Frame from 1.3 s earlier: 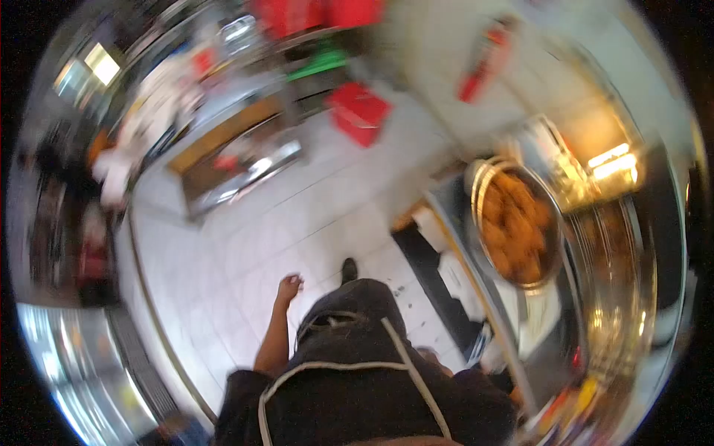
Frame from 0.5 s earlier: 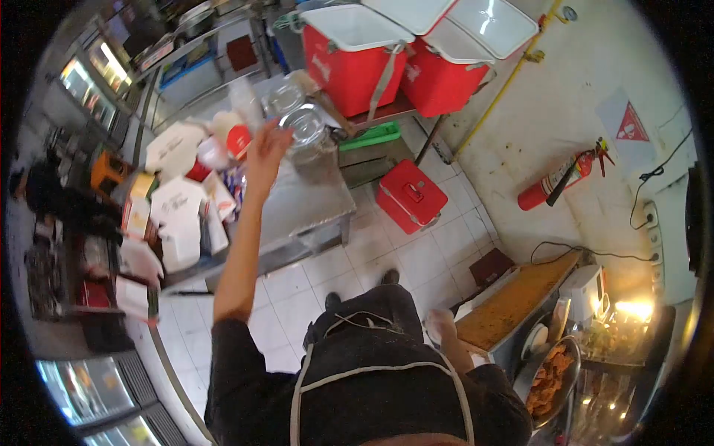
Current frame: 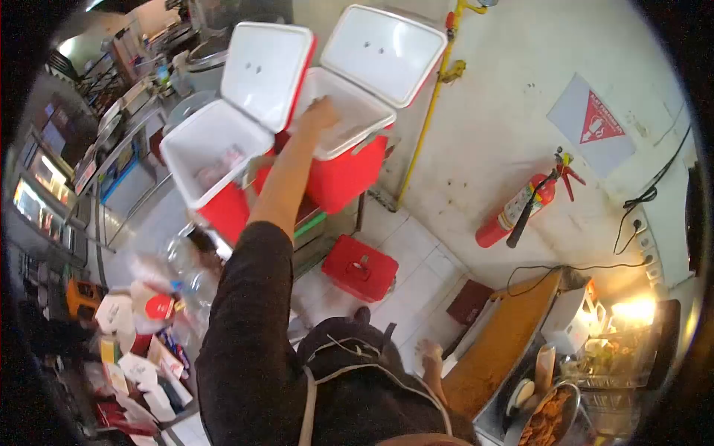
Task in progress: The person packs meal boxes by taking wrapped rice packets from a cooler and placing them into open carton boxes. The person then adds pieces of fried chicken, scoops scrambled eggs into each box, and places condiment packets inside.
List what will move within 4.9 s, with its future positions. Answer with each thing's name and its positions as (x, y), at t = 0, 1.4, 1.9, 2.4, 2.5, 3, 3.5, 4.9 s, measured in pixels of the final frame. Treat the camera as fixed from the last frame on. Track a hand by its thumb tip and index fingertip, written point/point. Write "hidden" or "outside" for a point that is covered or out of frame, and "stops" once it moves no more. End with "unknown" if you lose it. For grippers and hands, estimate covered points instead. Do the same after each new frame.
white wrapped rice packet: hidden (351, 115) (219, 131) hidden hidden hidden hidden (194, 119)
white wrapped rice packet: hidden hidden (205, 131) hidden hidden hidden hidden (177, 119)
left hand: (335, 121)/(330, 105) (347, 136)/(348, 108) (211, 133)/(217, 117) (334, 158)/(336, 149) (342, 161)/(344, 152) (340, 165)/(343, 158) (339, 166)/(341, 160) (169, 112)/(177, 110)
right hand: (432, 346)/(428, 341) (443, 315)/(436, 312) (430, 314)/(423, 313) (383, 331)/(384, 331) (374, 334)/(375, 334) (388, 331)/(387, 332) (373, 329)/(373, 330) (390, 336)/(388, 336)

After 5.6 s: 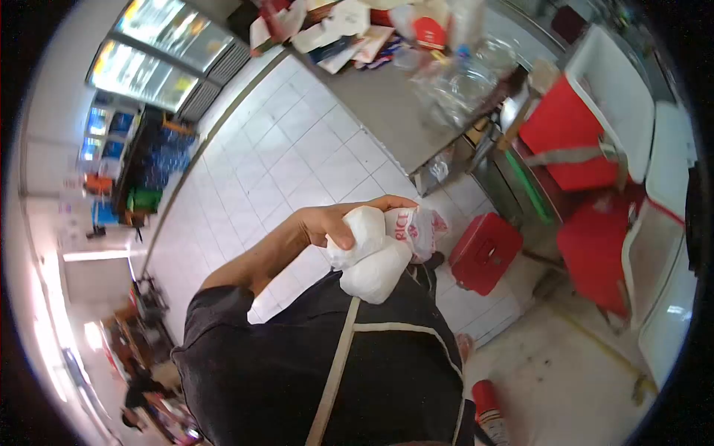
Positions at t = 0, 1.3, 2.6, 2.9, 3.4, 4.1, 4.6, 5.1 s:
pink-printed wrapped rice packet: (415, 232) (184, 100) (199, 41) (210, 27) (230, 15) (235, 8) (223, 19) (226, 5)
white wrapped rice packet: (377, 271) (168, 116) (191, 45) (199, 32) (212, 24) (216, 17) (206, 29) (211, 16)
white wrapped rice packet: (357, 234) (167, 115) (194, 41) (200, 28) (215, 19) (219, 12) (208, 24) (213, 12)
left hand: (351, 248)/(423, 213) (156, 124)/(181, 109) (188, 39)/(207, 42) (193, 28)/(211, 23) (207, 18)/(225, 14) (212, 14)/(231, 11) (202, 27)/(221, 22) (203, 16)/(218, 7)
right hand: (469, 330)/(467, 328) (215, 64)/(218, 65) outside outside (236, 115)/(248, 122) (241, 29)/(257, 25) (367, 31)/(380, 26) outside

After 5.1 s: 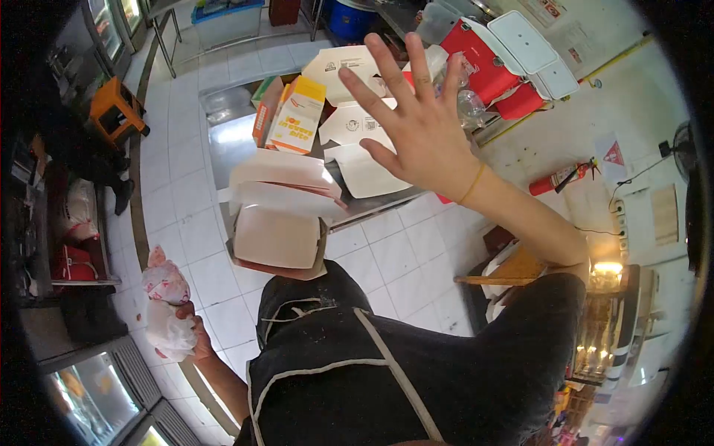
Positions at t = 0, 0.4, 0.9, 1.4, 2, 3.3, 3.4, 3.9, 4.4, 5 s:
pink-printed wrapped rice packet: (166, 282) (161, 315) (163, 299) (167, 284) (166, 288) (171, 282) (170, 284) (286, 359) (501, 426) (550, 414)
white wrapped rice packet: (176, 332) (176, 358) (177, 340) (180, 324) (181, 328) (182, 323) (179, 324) (243, 385) (489, 431) (546, 414)
white wrapped rice packet: (162, 323) (163, 352) (165, 335) (166, 319) (168, 324) (168, 318) (165, 318) (241, 373) (492, 427) (548, 409)
red and white carton meal box: (279, 226) (279, 226) (275, 227) (273, 228) (274, 218) (305, 39) (315, 40) (550, 336) outside (465, 445)
red and white carton meal box: hidden hidden (274, 228) (270, 228) (270, 219) (288, 40) (300, 38) (554, 350) outside (469, 445)
red and white carton meal box: hidden hidden (256, 234) (253, 227) (253, 224) (250, 44) (257, 36) (563, 385) outside outside
left hand: (161, 355)/(156, 304) (158, 374)/(155, 333) (161, 360)/(159, 321) (164, 346)/(162, 303) (162, 343)/(162, 308) (156, 330)/(163, 296) (152, 331)/(161, 295) (211, 379)/(249, 353) (499, 427)/(499, 417) (556, 407)/(549, 407)
right hand: (377, 143)/(348, 77) (298, 210)/(282, 161) (289, 224)/(277, 212) (285, 224)/(272, 219) (281, 221)/(267, 217) (392, 17)/outside (445, 29)/outside (546, 407)/(551, 404) outside outside

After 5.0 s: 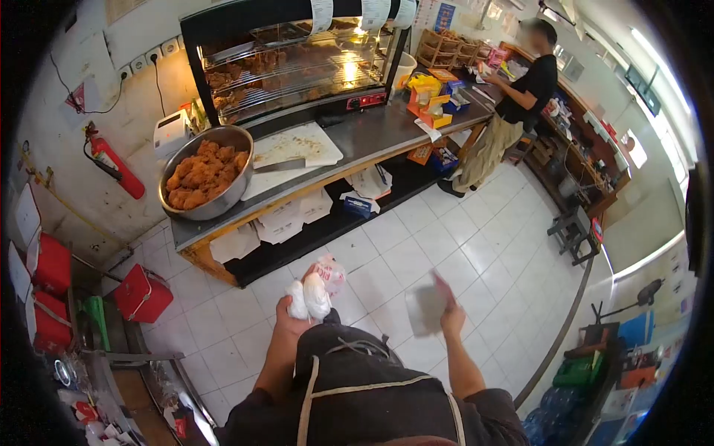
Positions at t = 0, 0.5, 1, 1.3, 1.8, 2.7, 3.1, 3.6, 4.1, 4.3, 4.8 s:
pink-printed wrapped rice packet: (327, 274) (318, 179) (311, 163) (304, 155) (293, 158) (318, 129) (358, 104) (373, 110) (279, 145) stops
white wrapped rice packet: (317, 297) (321, 185) (328, 165) (317, 156) (300, 162) (321, 130) (365, 98) (365, 105) (322, 147) (316, 149) (350, 106)
white wrapped rice packet: (298, 301) (284, 256) (289, 265) (284, 253) (276, 245) (286, 214) (328, 179) (327, 199) (307, 259) (300, 257) (323, 181)
red and white carton meal box: (430, 304) (389, 132) (282, 133) (269, 145) (264, 136) stops
red and white carton meal box: (430, 304) (391, 127) (295, 114) (298, 96) (349, 111) stops
red and white carton meal box: (430, 304) (391, 124) (299, 108) (302, 91) (348, 107) (397, 111) (390, 105) stops
left hand: (286, 298)/(313, 270) (301, 189)/(310, 176) (315, 169)/(311, 158) (303, 160)/(302, 150) (295, 161)/(283, 164) (306, 128)/(313, 127) (355, 94)/(353, 97) (356, 102)/(355, 103) (319, 147)/(307, 148) (310, 149)/(301, 149) (336, 112)/(336, 114)
right hand: (448, 311)/(449, 310) (411, 104)/(412, 103) (328, 73)/(327, 75) (330, 55)/(330, 56) (353, 78)/(352, 77) (395, 84)/(392, 80) (373, 91)/(368, 94) (377, 93)/(371, 99) (280, 127)/(283, 130) (280, 129)/(283, 128) (349, 100)/(346, 104)

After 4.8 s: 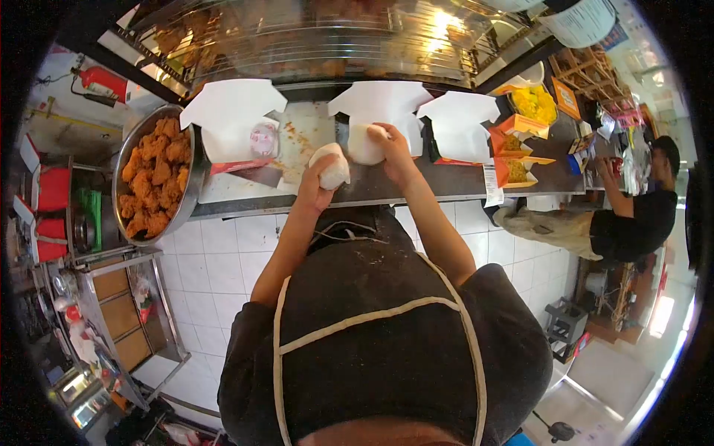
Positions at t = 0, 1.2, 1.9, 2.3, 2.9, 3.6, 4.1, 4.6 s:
white wrapped rice packet: (366, 143) hidden (442, 137) (442, 137) (442, 137) (442, 137) (442, 137) hidden
white wrapped rice packet: (330, 166) (337, 183) (337, 183) (337, 183) (337, 183) (337, 183) (361, 184) hidden
red and white carton meal box: (382, 115) (369, 161) (392, 173) (399, 168) (410, 167) (413, 177) (416, 168) (462, 166)
left hand: (327, 157)/(333, 149) (339, 179)/(336, 173) (369, 183)/(361, 184) (371, 175)/(368, 184) (382, 180)/(378, 185) (375, 183)/(366, 188) (388, 178)/(383, 184) (435, 170)/(426, 162)
right hand: (368, 131)/(367, 126) (439, 153)/(446, 141) (435, 162)/(431, 169) (442, 166)/(439, 177) (443, 172)/(446, 179) (451, 177)/(452, 176) (455, 175)/(457, 180) (489, 178)/(485, 183)

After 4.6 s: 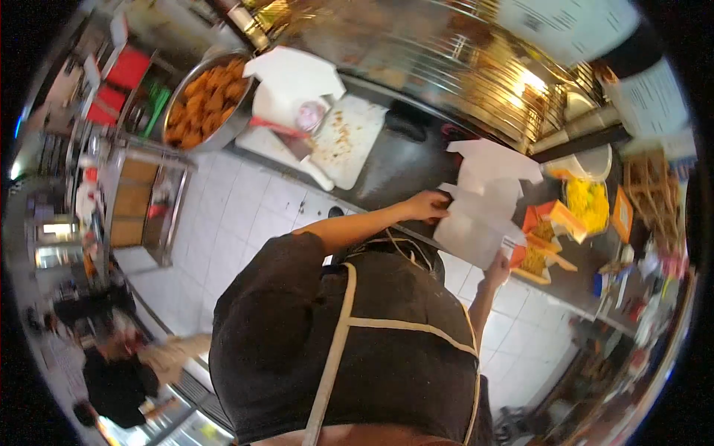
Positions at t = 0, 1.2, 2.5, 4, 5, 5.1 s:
left hand: (445, 216)/(443, 205) (318, 217)/(328, 202) (336, 208)/(341, 204) (337, 142)/(330, 149) (387, 191)/(385, 183) (384, 197)/(383, 188)
right hand: (499, 252)/(494, 255) (340, 223)/(341, 210) (345, 202)/(350, 201) (411, 162)/(417, 165) (402, 151)/(398, 141) (400, 153)/(405, 141)

